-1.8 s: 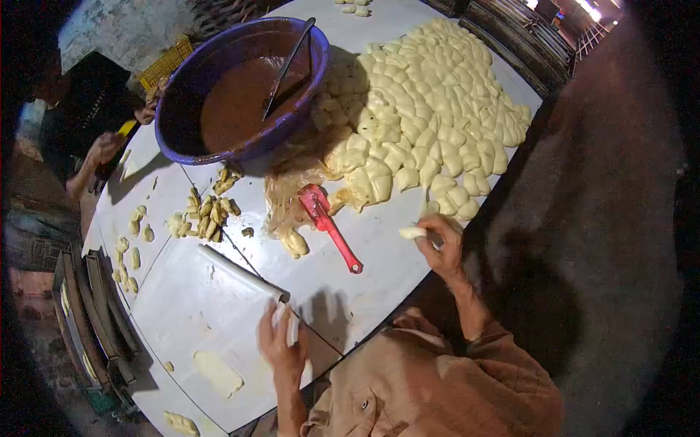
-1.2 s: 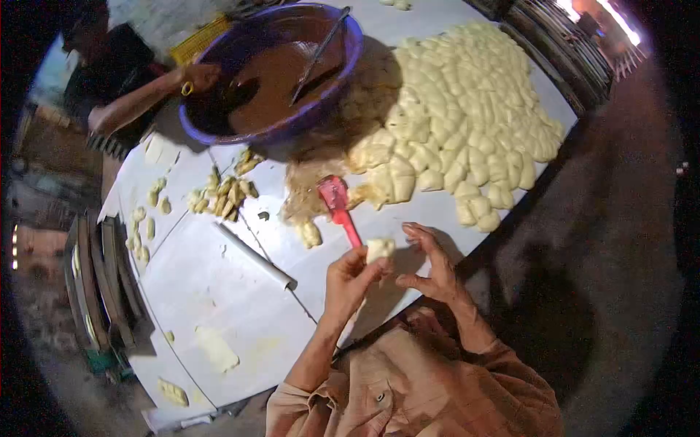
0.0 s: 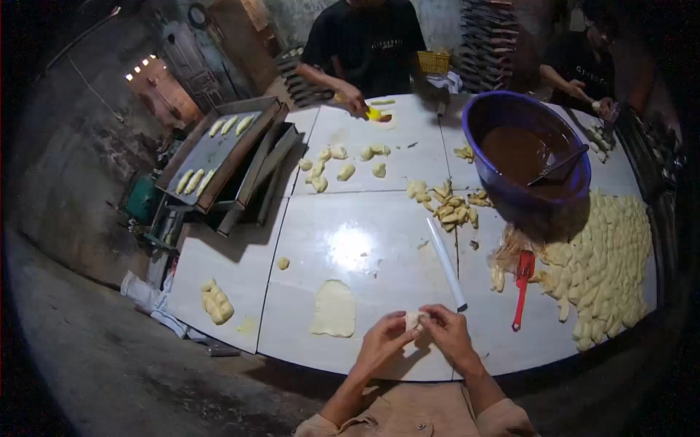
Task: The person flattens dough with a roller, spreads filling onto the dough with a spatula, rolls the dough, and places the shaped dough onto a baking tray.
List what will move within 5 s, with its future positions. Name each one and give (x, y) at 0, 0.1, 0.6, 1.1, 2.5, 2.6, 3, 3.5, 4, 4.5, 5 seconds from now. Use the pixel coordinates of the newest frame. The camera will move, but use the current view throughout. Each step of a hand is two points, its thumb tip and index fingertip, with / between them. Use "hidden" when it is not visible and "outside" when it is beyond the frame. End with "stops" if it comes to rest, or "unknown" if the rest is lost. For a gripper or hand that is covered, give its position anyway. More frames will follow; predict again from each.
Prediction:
pale dough piece: (415, 321) (410, 319) (403, 316) stops
white pipe rolling pin: (446, 263) (446, 263) (446, 263) (446, 263) (448, 255) (447, 263) (403, 311) (400, 286) (408, 327) (405, 320) (403, 277)
left hand: (415, 329)/(411, 321) (406, 325)/(405, 319) (393, 320)/(392, 313) (404, 340)/(398, 308) (407, 348)/(397, 317) (402, 346)/(392, 315) (387, 313)/(374, 294) (383, 272)/(375, 247) (394, 322)/(386, 299) (394, 321)/(380, 300) (388, 237)/(376, 217)
right hand: (425, 319)/(422, 308) (419, 318)/(415, 310) (408, 315)/(411, 306) (388, 349)/(402, 311) (450, 276)/(456, 255) (450, 282)/(455, 263) (420, 310)/(418, 288) (416, 302)/(416, 277) (419, 332)/(418, 307) (414, 323)/(416, 294) (408, 250)/(416, 225)

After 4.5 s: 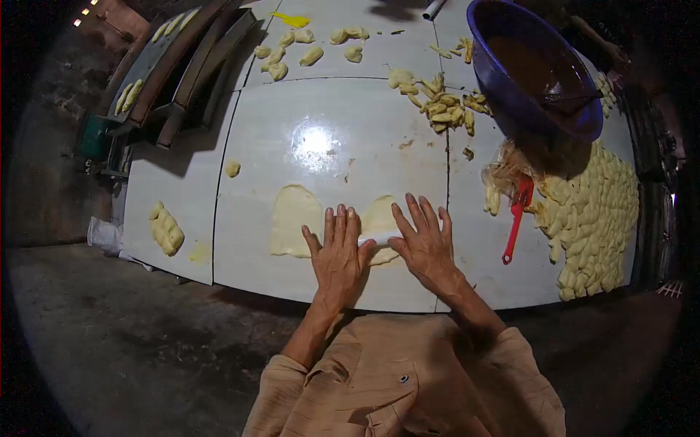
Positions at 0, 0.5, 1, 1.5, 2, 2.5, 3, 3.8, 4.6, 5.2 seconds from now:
white pipe rolling pin: (383, 238) (382, 185) (454, 180) (467, 192) stops
red spatula: (518, 213) (518, 213) (518, 213) (518, 213) (518, 213) (518, 213) (518, 213) (521, 213) (523, 221) (540, 213)
left hand: (369, 239)/(351, 211) (362, 132)/(348, 107) (365, 244)/(356, 212) (383, 292)/(365, 250) (387, 223)/(372, 183) (384, 233)/(379, 194) (373, 255)/(362, 217) (387, 246)/(381, 223) (366, 189)/(358, 169) (342, 268)/(316, 248)
right hand: (392, 241)/(396, 206) (388, 149)/(399, 120) (436, 214)/(448, 184) (388, 296)/(393, 254) (381, 228)/(396, 186) (387, 226)/(383, 197) (404, 251)/(408, 232) (515, 232)/(527, 221) (522, 233)/(525, 231) (569, 168)/(572, 164)

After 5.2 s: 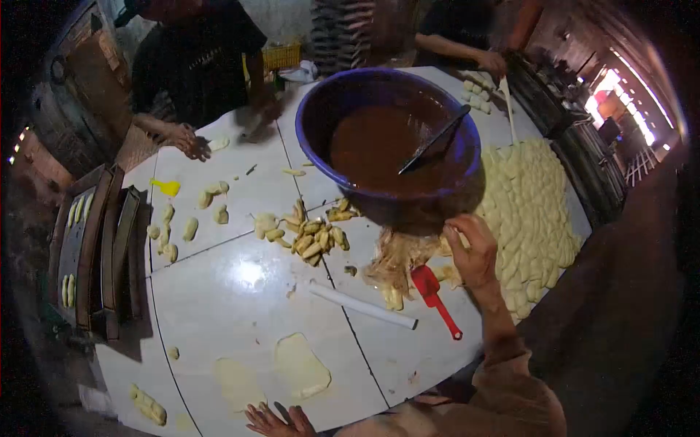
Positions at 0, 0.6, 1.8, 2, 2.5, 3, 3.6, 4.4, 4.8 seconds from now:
red spatula: (434, 299) (437, 287) (394, 179) (398, 177) (412, 177) (351, 329) (311, 390) (288, 404) (246, 413)
left hand: (292, 408)/(261, 403) (288, 409)/(256, 408) (288, 406)/(256, 407) (288, 406)/(256, 407) (287, 407)/(254, 407) (289, 405)/(257, 403) (302, 407)/(270, 402) (306, 412)/(274, 402) (285, 408)/(245, 385)
right hand: (449, 235)/(450, 229) (454, 300)/(459, 297) (396, 184)/(391, 177) (401, 183)/(397, 180) (410, 182)/(406, 181) (376, 309)/(369, 300) (340, 379)/(338, 367) (309, 394)/(313, 379) (263, 405)/(268, 395)

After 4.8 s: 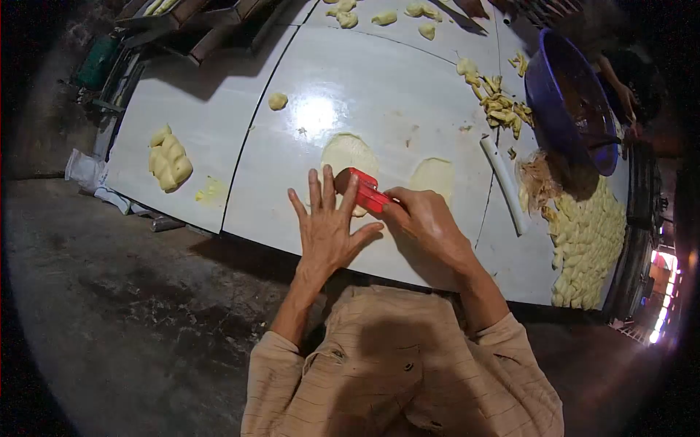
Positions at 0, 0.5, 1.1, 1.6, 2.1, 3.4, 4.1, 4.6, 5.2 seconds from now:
red spatula: (374, 200) (398, 194) (393, 196) (411, 188) (590, 161) hidden (542, 214) stops
banana slice: hidden hidden hidden hidden hidden (522, 124) (429, 210) (432, 210) hidden
left hand: (382, 229)/(353, 177) (368, 226)/(345, 179) (370, 225)/(350, 182) (361, 235)/(345, 194) (352, 233)/(344, 205) (340, 232)/(324, 202) (396, 241)/(403, 222) (413, 224)/(414, 216) (415, 210)/(420, 197)
right hand: (389, 205)/(390, 200) (409, 203)/(411, 191) (404, 208)/(409, 197) (431, 200)/(426, 190) (589, 180)/(593, 170) (524, 126)/(528, 124) (439, 213)/(443, 207) (445, 226)/(446, 222) (446, 214)/(446, 199)

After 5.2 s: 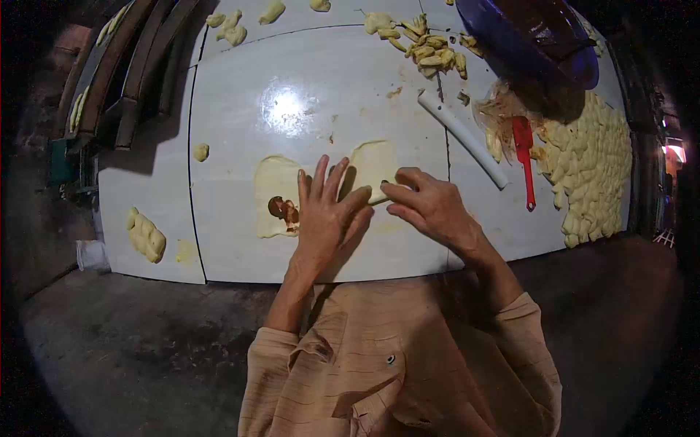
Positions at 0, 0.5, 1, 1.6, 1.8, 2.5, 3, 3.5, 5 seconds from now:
pale dough piece: (374, 178) (375, 171) (374, 169) (372, 162) (372, 156) (370, 149) (367, 138) (405, 180) (394, 182)
left hand: (363, 208)/(363, 192) (356, 198)/(355, 182) (356, 184)/(359, 171) (362, 185)/(362, 168) (356, 174)/(356, 162) (350, 157)/(351, 138) (355, 149)/(356, 134) (375, 199)/(378, 172) (264, 263)/(260, 253)
right hand: (397, 202)/(391, 186) (401, 179)/(396, 169) (391, 182)/(392, 174) (388, 178)/(388, 165) (394, 157)/(394, 149) (389, 153)/(384, 135) (386, 148)/(381, 134) (424, 163)/(424, 146) (422, 28)/(422, 29)

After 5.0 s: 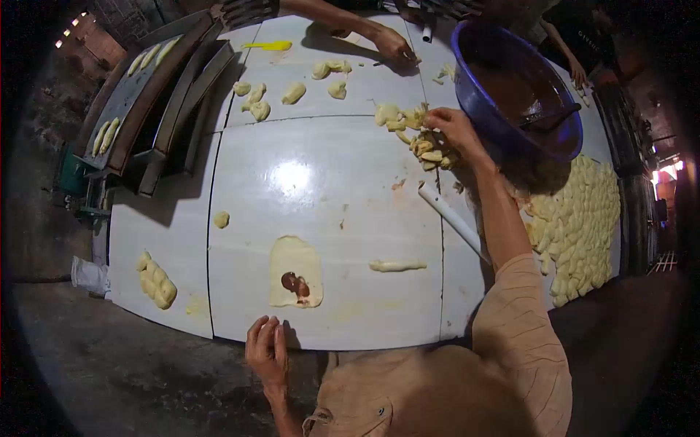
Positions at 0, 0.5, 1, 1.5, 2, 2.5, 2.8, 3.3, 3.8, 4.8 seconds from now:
pale dough piece: (295, 272) (295, 272) (295, 272) (294, 272) (291, 265) (296, 260) (294, 262) (294, 258) (294, 256) (292, 248)
banana slice: (422, 117) (310, 256) (291, 289) (296, 289) hidden hidden hidden hidden hidden hidden
left hand: (276, 328)/(273, 319) (245, 304)/(243, 294) (277, 312)/(273, 301) (283, 306)/(280, 297) (277, 290)/(277, 278) (283, 276)/(279, 268) (274, 287)/(271, 279) (280, 281)/(281, 267) (279, 277)/(275, 259) (276, 263)/(273, 246)
right hand: (425, 121)/(424, 121) (314, 256)/(318, 254) (296, 296)/(299, 285) (312, 308)/(315, 302) (313, 284)/(312, 273) (310, 275)/(318, 270) (309, 285)/(311, 276) (311, 279)/(312, 266) (312, 269)/(311, 251) (306, 258)/(303, 242)

